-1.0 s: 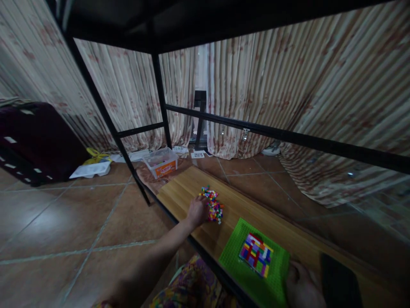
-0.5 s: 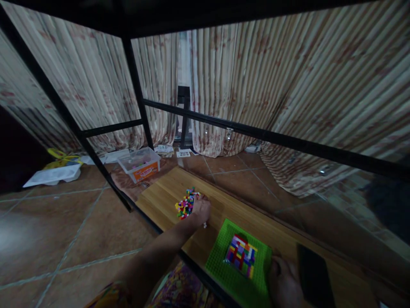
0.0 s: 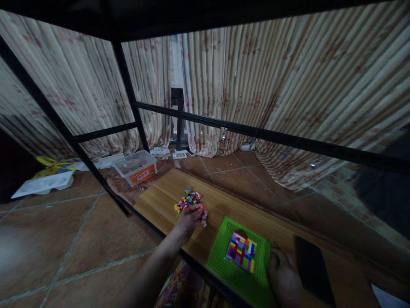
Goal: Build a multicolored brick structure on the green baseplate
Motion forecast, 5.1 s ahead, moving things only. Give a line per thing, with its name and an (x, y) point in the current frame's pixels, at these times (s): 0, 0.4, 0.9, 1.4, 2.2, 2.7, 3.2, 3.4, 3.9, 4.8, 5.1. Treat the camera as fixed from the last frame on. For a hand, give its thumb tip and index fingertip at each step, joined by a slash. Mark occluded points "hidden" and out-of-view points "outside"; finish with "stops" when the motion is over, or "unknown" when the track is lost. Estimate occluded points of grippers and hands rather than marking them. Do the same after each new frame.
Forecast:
left hand: (205, 208)/(206, 209) (201, 211)/(201, 214) (199, 214)/(200, 218) (195, 209)/(197, 207) (199, 210)/(196, 211) (194, 204)/(198, 209) (194, 202)/(196, 202) (185, 193)/(188, 190) (186, 194)/(188, 191) (184, 210)/(185, 211) (186, 212)/(186, 217)

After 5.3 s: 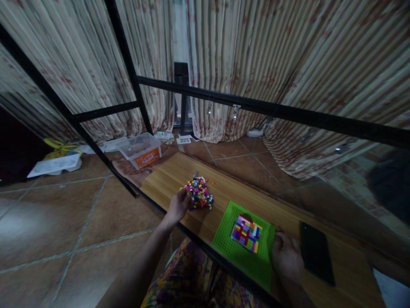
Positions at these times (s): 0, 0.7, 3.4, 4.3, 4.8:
small light blue brick: hidden hidden hidden (202, 225) (239, 219)
left hand: (191, 196)/(191, 199) (196, 189)/(200, 191) (193, 173)/(196, 172) (203, 226)/(204, 225) (234, 219)/(239, 217)

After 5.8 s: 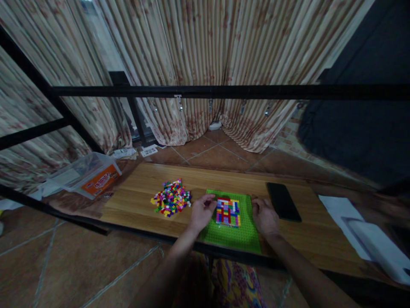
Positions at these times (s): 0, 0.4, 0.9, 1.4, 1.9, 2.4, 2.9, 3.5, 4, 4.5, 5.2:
small toy brick: hidden hidden hidden hidden hidden hidden (211, 208) (223, 204) (220, 202) (224, 200) hidden
left hand: (216, 202)/(217, 197) (219, 199)/(221, 200) (221, 200)/(221, 199) (213, 201)/(214, 199) (153, 218)/(156, 212) (154, 215)/(156, 213) (209, 209)/(214, 209) (222, 204)/(225, 206) (223, 204)/(221, 195) (224, 205)/(226, 198) (210, 208)/(212, 206)

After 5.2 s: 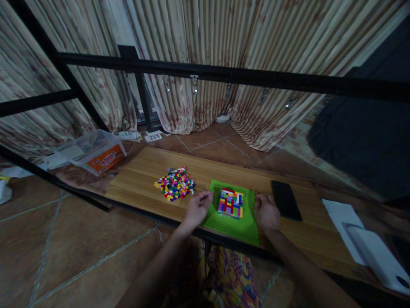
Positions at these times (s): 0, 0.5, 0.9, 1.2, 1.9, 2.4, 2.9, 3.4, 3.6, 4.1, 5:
small toy brick: hidden hidden hidden hidden (216, 197) (223, 194) (223, 192) hidden hidden hidden hidden
left hand: (213, 198)/(214, 196) (171, 206)/(172, 203) (167, 192)/(167, 187) (168, 189)/(169, 185) (214, 199)/(218, 196) (223, 198)/(225, 195) (228, 198)/(226, 189) (227, 198)/(226, 189) (223, 202)/(219, 190) (189, 201)/(192, 197) (206, 198)/(209, 197)

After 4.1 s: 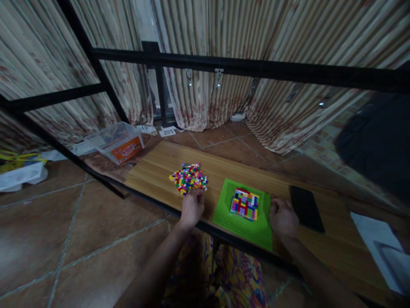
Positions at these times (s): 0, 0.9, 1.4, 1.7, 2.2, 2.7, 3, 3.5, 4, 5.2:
left hand: (201, 196)/(204, 193) (219, 195)/(222, 195) (237, 197)/(245, 198) (238, 198)/(242, 195) (240, 197)/(242, 198) (238, 199)/(241, 202) (236, 199)/(241, 192) (241, 197)/(239, 187) (237, 200)/(238, 189) (240, 202)/(243, 198)

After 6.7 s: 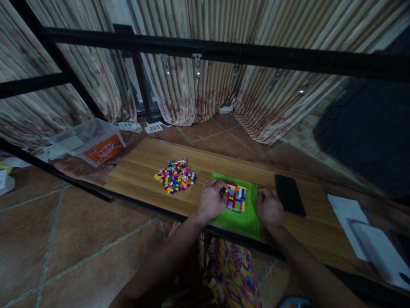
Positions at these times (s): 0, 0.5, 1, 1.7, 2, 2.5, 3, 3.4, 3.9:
small toy brick: hidden hidden hidden hidden hidden hidden (218, 190) (230, 190) (230, 189)
left hand: (226, 194)/(230, 190) (226, 187)/(228, 180) (227, 188)/(228, 181) (185, 185)/(190, 179) (187, 183)/(191, 179) (189, 183)/(191, 182) (216, 192)/(221, 189) (231, 193)/(233, 192) (229, 192)/(231, 191)

